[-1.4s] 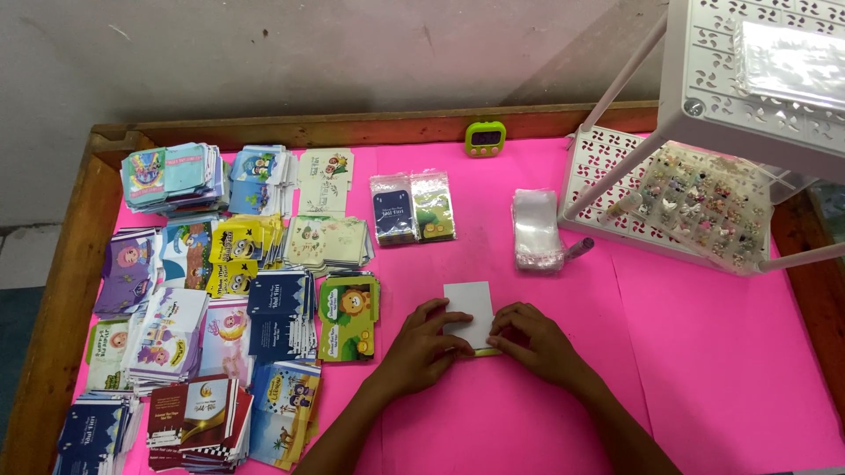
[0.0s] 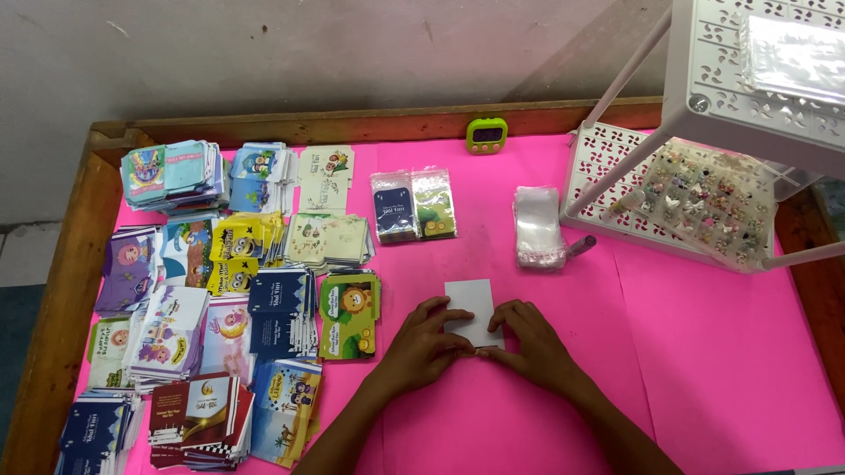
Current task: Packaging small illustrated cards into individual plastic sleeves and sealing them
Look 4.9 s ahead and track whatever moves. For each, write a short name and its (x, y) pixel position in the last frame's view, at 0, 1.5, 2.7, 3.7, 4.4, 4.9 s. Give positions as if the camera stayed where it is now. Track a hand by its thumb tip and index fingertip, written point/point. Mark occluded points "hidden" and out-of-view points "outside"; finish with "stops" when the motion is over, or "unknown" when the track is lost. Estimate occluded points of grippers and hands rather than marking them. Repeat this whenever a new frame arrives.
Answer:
green lion-print card envelope with white inside: (471, 315) (473, 315) (472, 313) (472, 312) (472, 311) (452, 317)
left hand: (459, 349)/(472, 350) (455, 352)/(472, 335) (453, 350)/(462, 354) (452, 350)/(457, 353) (451, 355)/(465, 350) (478, 373)/(474, 350)
right hand: (481, 353)/(491, 332) (469, 356)/(479, 378) (504, 349)/(517, 370) (492, 349)/(506, 368) (478, 349)/(495, 368) (503, 332)/(507, 323)

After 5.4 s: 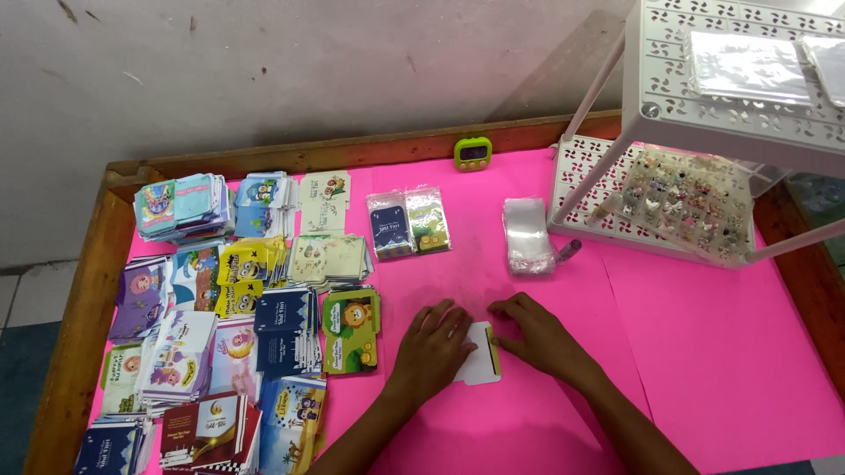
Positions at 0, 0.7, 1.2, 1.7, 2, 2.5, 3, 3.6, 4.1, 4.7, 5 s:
right hand: (494, 340)/(489, 311) (493, 339)/(483, 319) (507, 349)/(489, 326) (508, 354)/(488, 325) (508, 356)/(488, 327) (518, 329)/(487, 323) (526, 334)/(498, 326) (515, 332)/(482, 324) (509, 325)/(496, 318) (467, 325)/(485, 341) (481, 323)/(501, 338)

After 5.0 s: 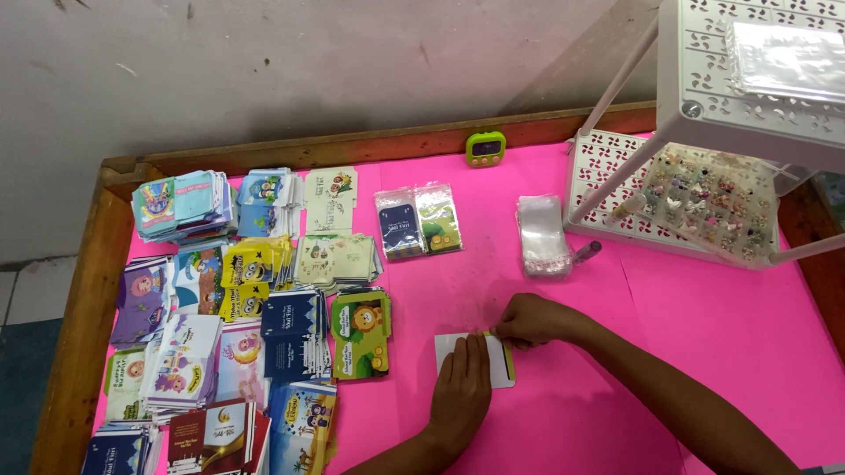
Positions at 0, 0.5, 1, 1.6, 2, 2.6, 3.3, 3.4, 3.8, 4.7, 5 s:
green lion-print card envelope with white inside: (475, 360) (474, 357) (475, 359) (474, 315) (510, 304) (504, 304) (497, 315) (501, 318) (513, 319) (516, 324) (500, 315)
left hand: (476, 364)/(480, 338) (474, 365)/(481, 336) (476, 369)/(482, 338) (485, 361)/(488, 347) (494, 347)/(478, 324) (481, 341)/(473, 345) (486, 340)/(489, 328) (492, 343)/(493, 332) (490, 345)/(489, 335) (499, 349)/(498, 344) (481, 339)/(481, 334)
right hand: (496, 332)/(517, 349) (506, 326)/(527, 345) (509, 327)/(521, 334) (508, 321)/(505, 308) (495, 335)/(493, 326) (511, 327)/(494, 343) (514, 333)/(508, 293) (508, 338)/(502, 302) (504, 338)/(504, 308) (495, 348)/(501, 320) (503, 338)/(500, 316)

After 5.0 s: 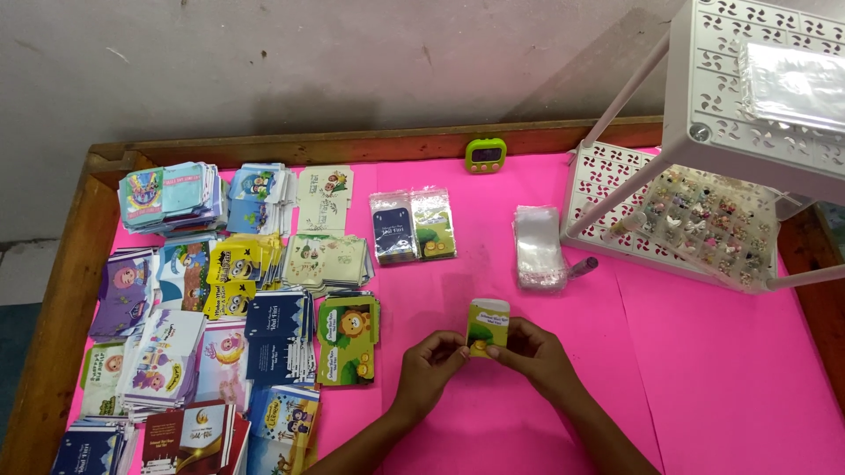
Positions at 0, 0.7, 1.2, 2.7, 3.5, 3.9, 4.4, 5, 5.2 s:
green lion-print card envelope with white inside: (487, 329) (491, 326) (482, 320) (480, 326) (489, 339) (488, 341) (492, 342) (483, 355) (479, 375)
left hand: (467, 353)/(467, 347) (471, 352)/(472, 344) (462, 344)/(461, 337) (459, 343)/(460, 338) (463, 349)/(465, 346) (462, 350)/(464, 345) (464, 351)/(466, 346) (469, 352)/(460, 330) (472, 352)/(468, 350)
right hand: (489, 353)/(488, 329) (489, 347)/(492, 327) (489, 351)/(492, 329) (489, 352)/(487, 332) (495, 342)/(508, 357) (499, 337)/(501, 343) (504, 333)/(510, 347) (493, 343)/(487, 337) (478, 360)/(470, 357)

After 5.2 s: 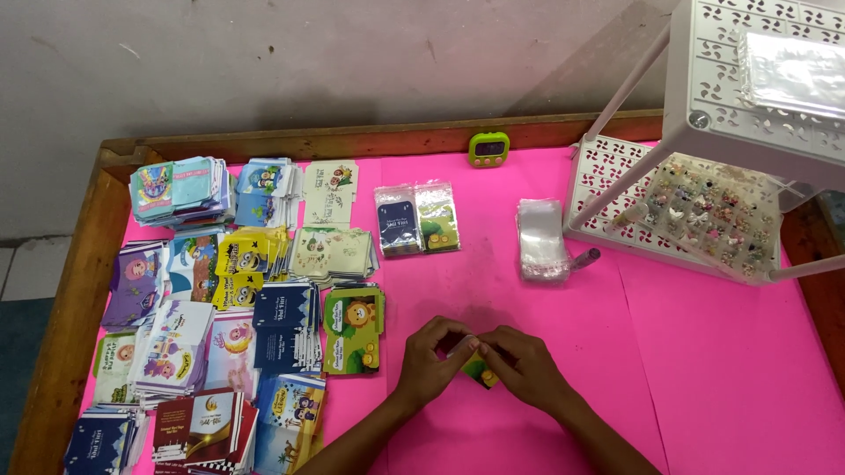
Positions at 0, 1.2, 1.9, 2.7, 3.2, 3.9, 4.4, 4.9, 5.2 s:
green lion-print card envelope with white inside: (482, 363) (439, 331) (477, 372) (489, 364) (482, 369) (483, 358) (490, 347) stops
left hand: (475, 341)/(471, 339) (420, 307)/(424, 308) (467, 349)/(465, 349) (477, 348)/(477, 345) (475, 343)/(473, 334) (466, 334)/(466, 339) (473, 343)/(474, 334) stops
right hand: (482, 349)/(473, 346) (498, 335)/(488, 340) (478, 346)/(475, 346) (487, 340)/(484, 318) (477, 348)/(471, 341) (484, 343)/(482, 339) (495, 332)/(491, 328) stops

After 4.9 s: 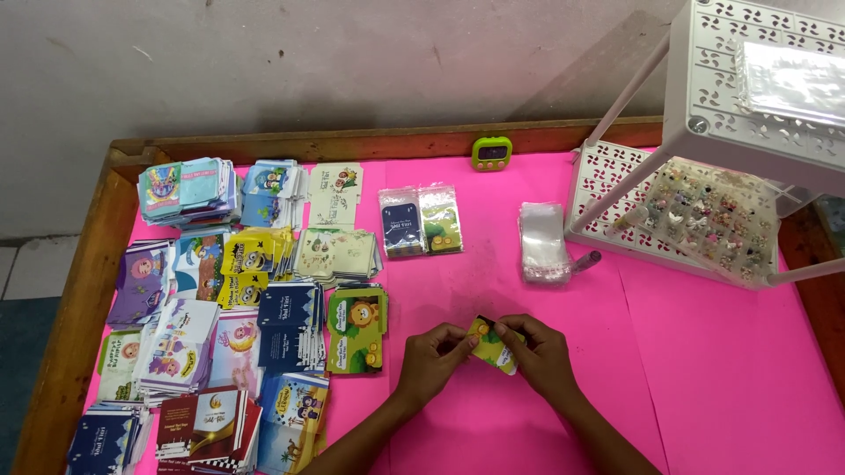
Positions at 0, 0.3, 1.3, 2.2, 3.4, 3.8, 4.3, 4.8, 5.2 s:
green lion-print card envelope with white inside: (494, 344) (494, 345) (494, 341) (492, 339) (495, 337) (491, 324) (495, 319) (494, 317) (473, 306)
left hand: (474, 341)/(475, 339) (474, 342)/(475, 338) (480, 352)/(472, 328) (486, 351)/(488, 350) (477, 346)/(479, 343) (462, 334)/(464, 329) (473, 339)/(471, 333) (471, 338)/(470, 334) (452, 328)/(452, 323)
right hand: (499, 330)/(494, 328) (499, 329)/(494, 328) (504, 326)/(501, 325) (506, 327)/(505, 324) (508, 323)/(506, 320) (508, 325)/(505, 302) (485, 342)/(491, 320) (486, 340)/(501, 317) (529, 316)/(542, 295)

